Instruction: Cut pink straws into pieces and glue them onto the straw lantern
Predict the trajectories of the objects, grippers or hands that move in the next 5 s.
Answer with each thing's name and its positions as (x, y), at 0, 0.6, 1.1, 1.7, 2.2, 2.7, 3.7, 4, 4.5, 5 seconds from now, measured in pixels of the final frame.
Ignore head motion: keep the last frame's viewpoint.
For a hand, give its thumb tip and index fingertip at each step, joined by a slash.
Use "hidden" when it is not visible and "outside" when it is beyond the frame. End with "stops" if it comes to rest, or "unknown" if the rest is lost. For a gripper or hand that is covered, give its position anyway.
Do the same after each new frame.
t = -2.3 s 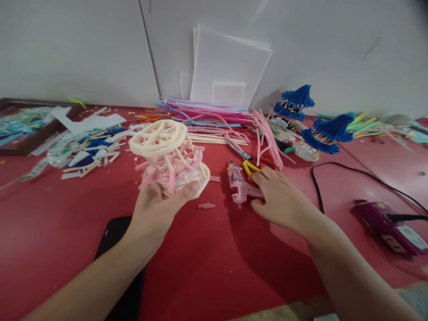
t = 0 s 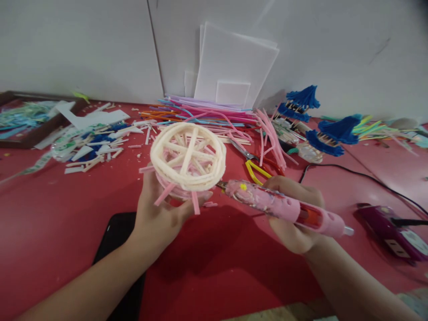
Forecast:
cream and pink straw lantern: hidden (180, 159) (172, 156) (211, 174) (210, 174) (211, 174) (212, 174) (212, 174) (213, 177) (168, 154)
pink hot glue gun: (281, 205) (280, 206) (246, 174) (246, 181) stops
right hand: (270, 210)/(273, 210) (270, 210)/(271, 211) (259, 190)/(251, 171) (223, 228)/(223, 232) (218, 215)/(212, 230) (221, 213)/(221, 231) (217, 211)/(220, 228) (217, 212)/(220, 228) (212, 215)/(217, 231) (213, 201)/(211, 199)

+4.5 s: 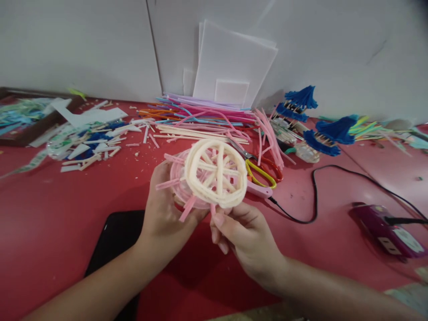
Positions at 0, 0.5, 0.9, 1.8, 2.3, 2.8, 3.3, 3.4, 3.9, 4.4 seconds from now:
cream and pink straw lantern: (211, 176) (166, 153) (172, 154) (187, 159) (206, 169) stops
short pink straw piece: (205, 204) (205, 204) (207, 207) (220, 195) (228, 192) (227, 193) (225, 195) stops
left hand: (206, 197)/(192, 167) (195, 173)/(174, 156) (198, 179)/(171, 162) (203, 184)/(177, 165) (219, 200)/(202, 166) (219, 198)/(201, 163) (218, 201)/(202, 165) (219, 201)/(203, 162) (216, 204)/(201, 168) (218, 203)/(201, 168)
right hand: (210, 213)/(215, 229) (211, 200)/(209, 198) (210, 206)/(212, 208) (228, 195)/(217, 191) (234, 195)/(229, 190) (235, 197)/(228, 189) (235, 200)/(226, 198) stops

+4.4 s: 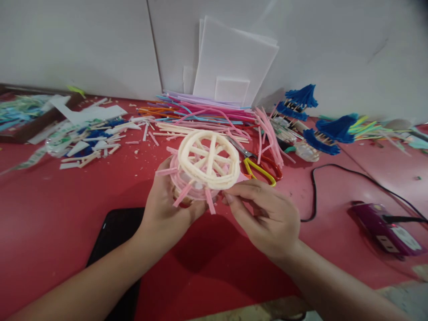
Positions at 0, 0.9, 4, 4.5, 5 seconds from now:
cream and pink straw lantern: (204, 167) (197, 169) (178, 160) (173, 158) (168, 156)
pink hot glue gun: (243, 177) (243, 177) (284, 198) (285, 197) (282, 195)
short pink straw piece: (223, 192) (229, 188) (181, 199) (177, 195) (173, 191)
left hand: (217, 200)/(200, 165) (226, 210)/(217, 184) (210, 188)/(203, 188) unknown
right hand: (233, 195)/(222, 195) (233, 192)/(225, 190) (264, 203)/(260, 202) (267, 205)/(265, 203) (268, 204)/(265, 203)

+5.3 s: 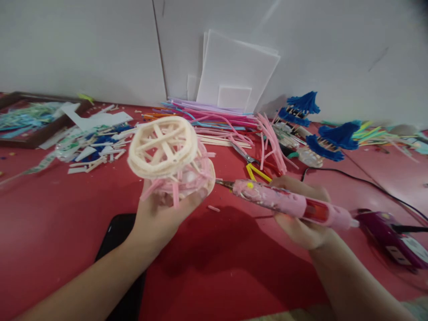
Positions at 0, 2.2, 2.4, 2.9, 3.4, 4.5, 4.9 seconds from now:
cream and pink straw lantern: (171, 160) (204, 172) (205, 172) (205, 171) (206, 172) (205, 172) (201, 172)
pink hot glue gun: (283, 201) (243, 182) stops
short pink straw piece: (176, 194) (201, 206) (201, 207) (201, 206) (202, 205) (201, 207) (197, 207)
short pink straw piece: (214, 209) (237, 191) (231, 193) (230, 193) (230, 193) (229, 193) (233, 199)
left hand: (208, 183)/(196, 174) (223, 206)/(203, 166) (221, 207)/(204, 165) (222, 207)/(208, 171) (221, 211)/(210, 177) (218, 211)/(202, 169) (229, 213)/(216, 186)
right hand: (271, 206)/(274, 208) (246, 200)/(239, 196) (243, 202)/(235, 199) (242, 202)/(232, 199) (243, 202)/(230, 197) (243, 201)/(229, 197) (253, 218)/(256, 183)

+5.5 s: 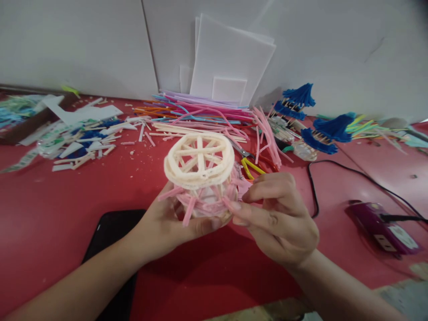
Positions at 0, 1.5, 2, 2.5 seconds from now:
cream and pink straw lantern: (201, 174) (183, 161) (161, 150) (168, 148)
pink hot glue gun: (239, 179) (239, 179) (241, 181) (266, 203)
short pink straw piece: (189, 211) (177, 194) (139, 171) (141, 172)
short pink straw piece: (228, 204) (206, 184) (163, 177) (174, 186)
left hand: (225, 222)/(223, 205) (212, 197)/(207, 174) (196, 173)/(183, 165) (201, 181)/(180, 163)
right hand: (239, 210)/(228, 210) (242, 188)/(230, 181) (256, 188)/(248, 175) (254, 206)/(249, 197)

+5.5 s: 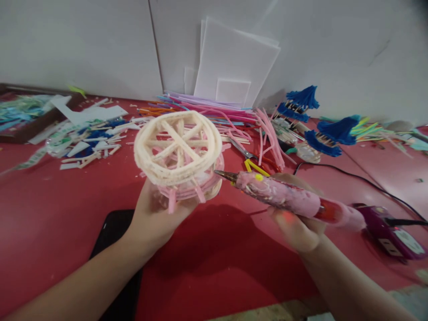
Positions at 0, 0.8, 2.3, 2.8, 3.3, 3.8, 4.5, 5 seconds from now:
cream and pink straw lantern: (181, 158) (176, 156) hidden hidden (153, 146) (194, 162) (203, 165) (202, 165)
pink hot glue gun: hidden (292, 195) (238, 180) stops
short pink straw piece: (172, 201) (169, 199) hidden hidden (149, 181) (189, 203) stops
short pink straw piece: (199, 191) (196, 188) hidden hidden (173, 166) (214, 192) (217, 196) (216, 196)
short pink straw piece: (215, 174) (215, 174) (215, 174) (214, 191) (213, 211) (252, 172) (243, 181) (242, 181)
short pink straw piece: (215, 177) (215, 177) (215, 177) (214, 196) (213, 216) stops
left hand: (212, 196)/(195, 157) (207, 196)/(183, 151) unknown

